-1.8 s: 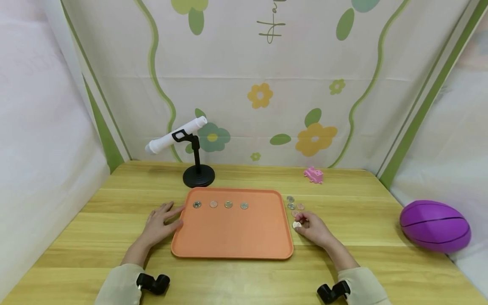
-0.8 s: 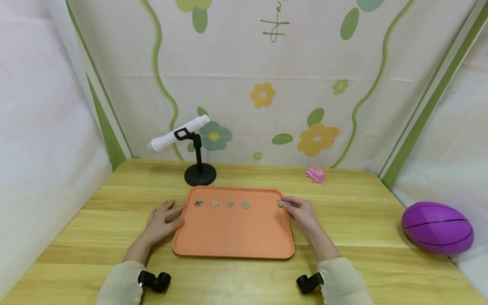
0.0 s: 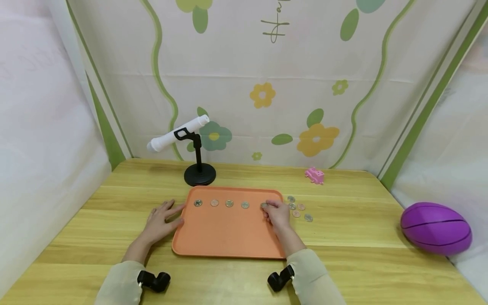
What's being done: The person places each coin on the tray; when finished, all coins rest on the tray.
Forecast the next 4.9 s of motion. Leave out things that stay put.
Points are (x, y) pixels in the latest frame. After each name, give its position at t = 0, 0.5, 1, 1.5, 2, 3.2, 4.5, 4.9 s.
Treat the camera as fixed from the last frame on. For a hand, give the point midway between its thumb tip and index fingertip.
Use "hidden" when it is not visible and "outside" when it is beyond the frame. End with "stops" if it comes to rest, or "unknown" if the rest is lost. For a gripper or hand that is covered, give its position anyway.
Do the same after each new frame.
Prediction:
silver coin: (308, 218) (308, 218) (308, 218) (308, 218) (308, 218) (308, 218) (276, 196) (231, 201)
right hand: (264, 205) (262, 205) (270, 200) (295, 202) (312, 211) (310, 220) (277, 196) (232, 201)

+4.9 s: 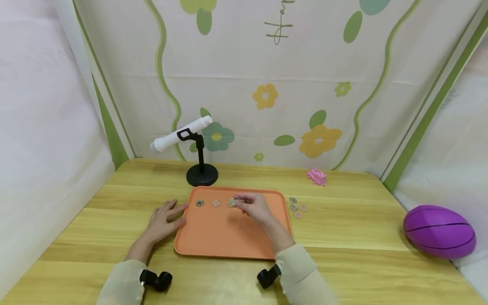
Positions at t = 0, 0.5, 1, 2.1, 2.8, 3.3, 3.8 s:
silver coin: (233, 202) (203, 213) (196, 221) stops
right hand: (234, 202) (201, 211) (192, 222) (200, 221) (244, 212) (282, 203) (301, 206)

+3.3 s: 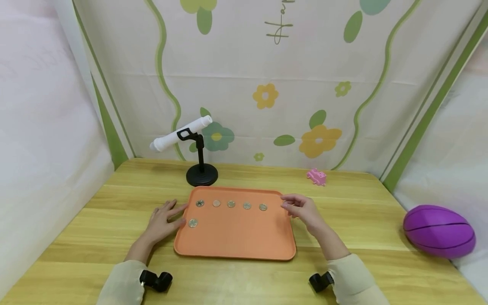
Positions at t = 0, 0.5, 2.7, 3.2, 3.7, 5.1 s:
copper coin: (299, 215) (299, 215) (299, 213) (279, 196) (239, 199) (211, 222)
right hand: (282, 203) (302, 206) (299, 212) (278, 194) (239, 200) (209, 222)

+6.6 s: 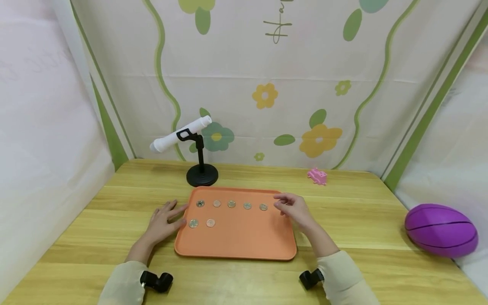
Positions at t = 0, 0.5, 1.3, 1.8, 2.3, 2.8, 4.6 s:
copper coin: (304, 208) (304, 208) (305, 207) (304, 208) (305, 209) (304, 206) (230, 221)
right hand: (275, 202) (305, 201) (305, 207) (304, 209) (305, 210) (302, 205) (230, 220)

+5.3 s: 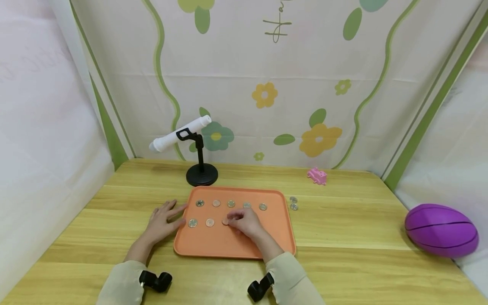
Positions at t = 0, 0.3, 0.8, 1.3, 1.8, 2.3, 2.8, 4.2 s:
silver coin: (294, 207) (294, 207) (294, 207) (294, 207) (294, 207) (294, 206) (294, 207) (274, 201)
right hand: (225, 221) (229, 219) (261, 204) (291, 198) (297, 203) (294, 206) (295, 209) (274, 201)

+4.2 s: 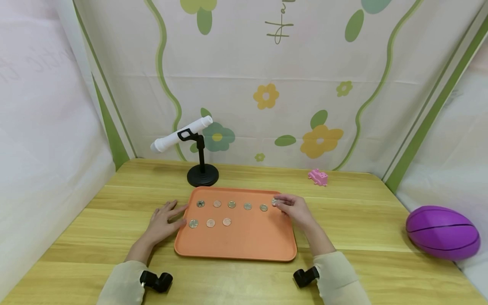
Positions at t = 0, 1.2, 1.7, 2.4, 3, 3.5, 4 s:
silver coin: (274, 202) (246, 221) stops
right hand: (275, 202) (246, 222) (246, 223) (281, 195) (298, 197) (296, 199) (295, 202)

